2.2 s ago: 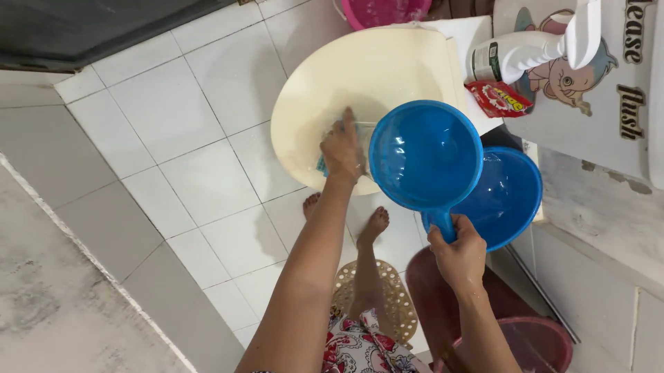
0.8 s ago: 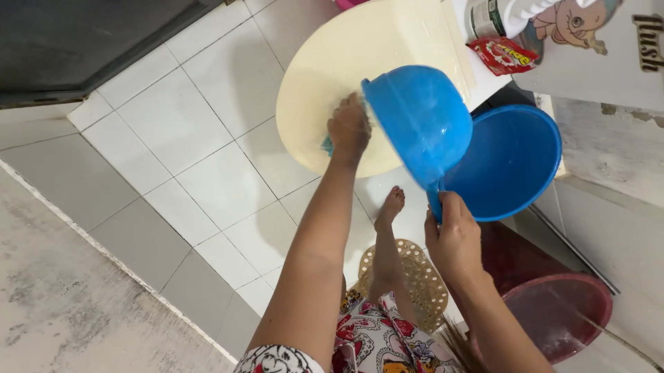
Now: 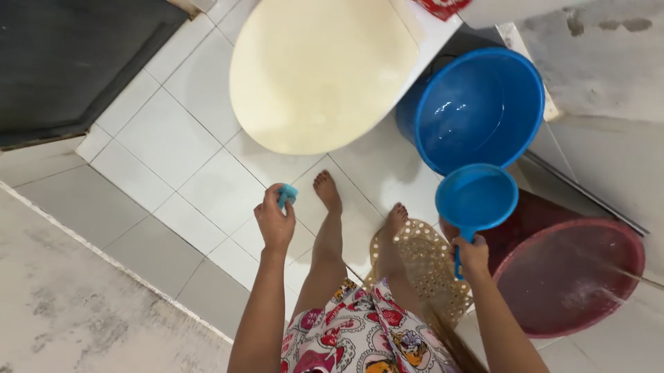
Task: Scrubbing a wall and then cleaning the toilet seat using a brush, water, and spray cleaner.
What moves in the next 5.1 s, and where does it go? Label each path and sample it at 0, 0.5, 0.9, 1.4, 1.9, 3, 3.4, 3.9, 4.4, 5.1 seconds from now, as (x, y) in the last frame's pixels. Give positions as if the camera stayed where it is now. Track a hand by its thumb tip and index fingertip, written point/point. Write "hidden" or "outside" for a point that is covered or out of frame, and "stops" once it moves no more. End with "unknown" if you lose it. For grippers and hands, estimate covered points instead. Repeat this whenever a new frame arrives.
blue plastic water dipper: (476, 199) (514, 216) (584, 250) (554, 249) (523, 259) (370, 206) (351, 174) (307, 177) (328, 164) (524, 306)
teal scrub brush: (285, 196) (298, 214) (308, 227) (313, 240) (328, 238) (286, 281) (263, 331) (266, 316) (257, 306) (264, 312)
left hand: (288, 202)/(279, 186) (303, 225)/(289, 206) (321, 235)/(299, 215) (327, 245)/(308, 224) (340, 247)/(325, 225) (288, 291)/(275, 276) (268, 340)/(250, 328) (265, 327)/(251, 311) (260, 315)/(247, 298) (270, 322)/(260, 301)
right hand: (456, 237)/(461, 237) (504, 262)/(509, 262) (545, 281)/(547, 288) (509, 277)/(530, 281) (503, 293)/(510, 299) (393, 237)/(397, 240) (378, 220)/(384, 218) (340, 206)/(347, 207) (379, 217)/(375, 204) (493, 314)/(496, 314)

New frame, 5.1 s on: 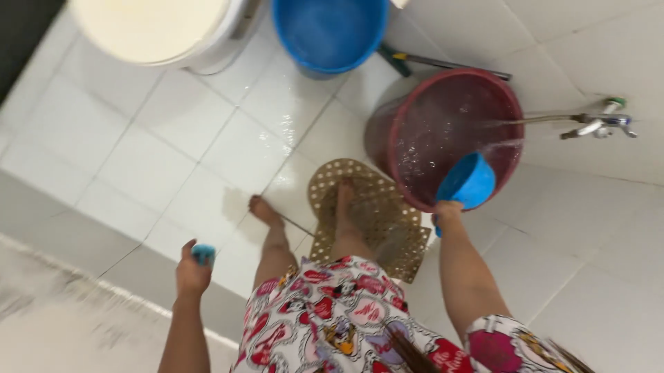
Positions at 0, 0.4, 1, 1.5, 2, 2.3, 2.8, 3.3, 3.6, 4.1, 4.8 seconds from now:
blue plastic water dipper: (466, 183) (423, 163) (390, 142) (294, 132) (265, 117) (219, 81) outside outside outside (41, 324) (253, 124)
teal scrub brush: (203, 255) (244, 238) (226, 194) (136, 50) (148, 8) outside stops
left hand: (207, 259)/(192, 242) (247, 242)/(236, 221) (225, 192)/(206, 177) (137, 46)/(120, 16) (151, 2)/outside (156, 49)/(153, 46) outside unknown
right hand: (441, 202)/(445, 202) (412, 194)/(420, 195) (410, 182)/(420, 181) (323, 166)/(331, 160) (293, 147)/(297, 138) (255, 112)/(262, 102) outside outside (42, 330)/(14, 334) (66, 244)/(42, 255) (297, 131)/(301, 141)

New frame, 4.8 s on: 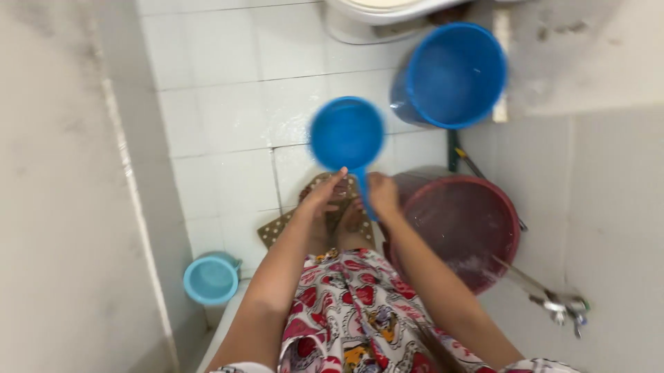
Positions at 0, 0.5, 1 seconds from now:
blue plastic water dipper: (347, 136) (372, 150) (408, 170)
left hand: (343, 170)/(344, 182) (372, 194)/(370, 193) (395, 205)/(390, 202)
right hand: (372, 173)/(365, 179) (492, 257)/(478, 264) (515, 314)/(523, 323)

